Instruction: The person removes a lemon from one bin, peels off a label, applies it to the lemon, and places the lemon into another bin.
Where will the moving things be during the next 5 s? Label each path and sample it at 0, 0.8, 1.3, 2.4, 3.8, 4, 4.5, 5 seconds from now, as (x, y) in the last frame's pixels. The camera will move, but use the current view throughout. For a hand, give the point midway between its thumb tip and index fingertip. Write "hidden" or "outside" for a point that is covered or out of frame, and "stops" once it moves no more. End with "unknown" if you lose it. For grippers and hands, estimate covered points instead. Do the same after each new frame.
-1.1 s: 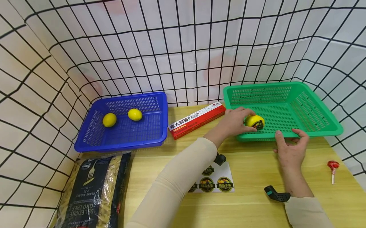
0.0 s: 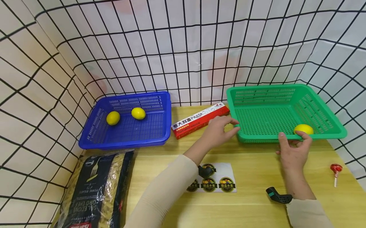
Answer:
yellow lemon: (138, 113) (138, 113) (138, 113) (139, 114) (140, 114) (141, 113) (142, 113) (145, 109)
left hand: (241, 126) (200, 129) (166, 113) (145, 109) (148, 115) (147, 115) (147, 113) (151, 110)
right hand: (289, 133) (255, 138) (216, 138) (167, 134) stops

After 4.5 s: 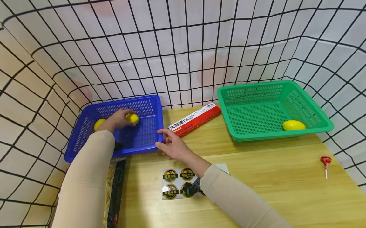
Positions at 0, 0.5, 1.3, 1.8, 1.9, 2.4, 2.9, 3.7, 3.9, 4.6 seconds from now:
yellow lemon: (132, 118) (135, 114) (142, 113) (157, 118) (161, 120) (182, 129) (196, 142) (197, 147) stops
left hand: (138, 118) (142, 114) (149, 114) (163, 119) (167, 120) (188, 131) (199, 142) (198, 148) (195, 153) (202, 177)
right hand: (159, 137) (159, 136) (169, 134) (186, 138) (189, 139) (202, 147) (213, 156) (208, 169) stops

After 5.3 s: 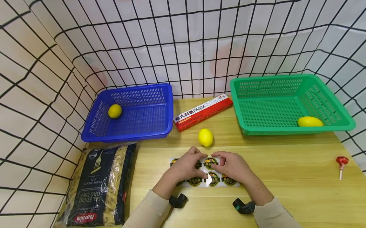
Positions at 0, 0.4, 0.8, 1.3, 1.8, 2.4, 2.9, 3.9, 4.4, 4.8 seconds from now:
round black and gold sticker: (210, 163) (210, 163) (210, 163) (210, 163) (211, 162) (209, 159) (209, 151) (206, 132) stops
left hand: (210, 165) (211, 165) (211, 165) (211, 166) (208, 163) (205, 160) (206, 153) (203, 134) stops
right hand: (213, 161) (214, 162) (213, 161) (215, 159) (216, 157) (217, 160) (218, 152) (214, 133) stops

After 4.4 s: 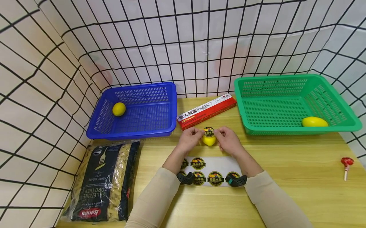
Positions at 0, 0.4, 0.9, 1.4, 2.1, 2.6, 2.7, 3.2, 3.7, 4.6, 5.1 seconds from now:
round black and gold sticker: (209, 132) (209, 132) (208, 132) (208, 132) (209, 134) (210, 135) (210, 136) (214, 144) stops
left hand: (206, 133) (206, 134) (206, 133) (206, 133) (208, 133) (208, 133) (209, 133) (213, 138) (215, 139) (216, 138) (215, 134)
right hand: (217, 133) (217, 133) (216, 133) (216, 133) (217, 132) (217, 132) (217, 132) (215, 135) (221, 133) stops

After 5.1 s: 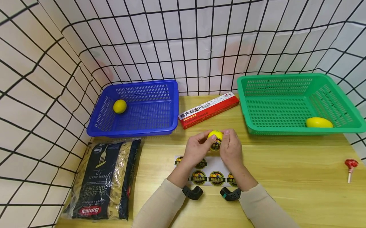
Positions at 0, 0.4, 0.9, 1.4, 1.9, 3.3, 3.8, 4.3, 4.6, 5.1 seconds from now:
round black and gold sticker: (216, 144) (216, 145) (219, 140) (216, 142) (213, 144) (215, 145) (215, 147) (214, 141) (212, 139) (209, 137)
left hand: (218, 134) (216, 132) (218, 136) (220, 140) (220, 142) (218, 142) (220, 143) (217, 139) (215, 137) (212, 136)
right hand: (226, 131) (222, 133) (227, 131) (221, 131) (219, 134) (220, 135) (219, 137) (225, 129) (229, 127) (258, 127)

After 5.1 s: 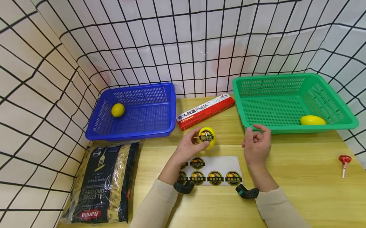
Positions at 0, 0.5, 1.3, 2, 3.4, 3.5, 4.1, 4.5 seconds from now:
yellow lemon: (206, 137) (207, 137) (208, 138) (219, 134) (258, 114) (259, 114) (259, 119) (261, 110)
round black and gold sticker: (206, 137) (207, 137) (208, 137) (220, 134) (260, 114) (261, 113) (262, 120) (263, 104)
left hand: (209, 136) (210, 135) (211, 136) (223, 131) (262, 111) (264, 111) (259, 110) (248, 112)
right hand: (253, 126) (289, 123) (297, 121) stops

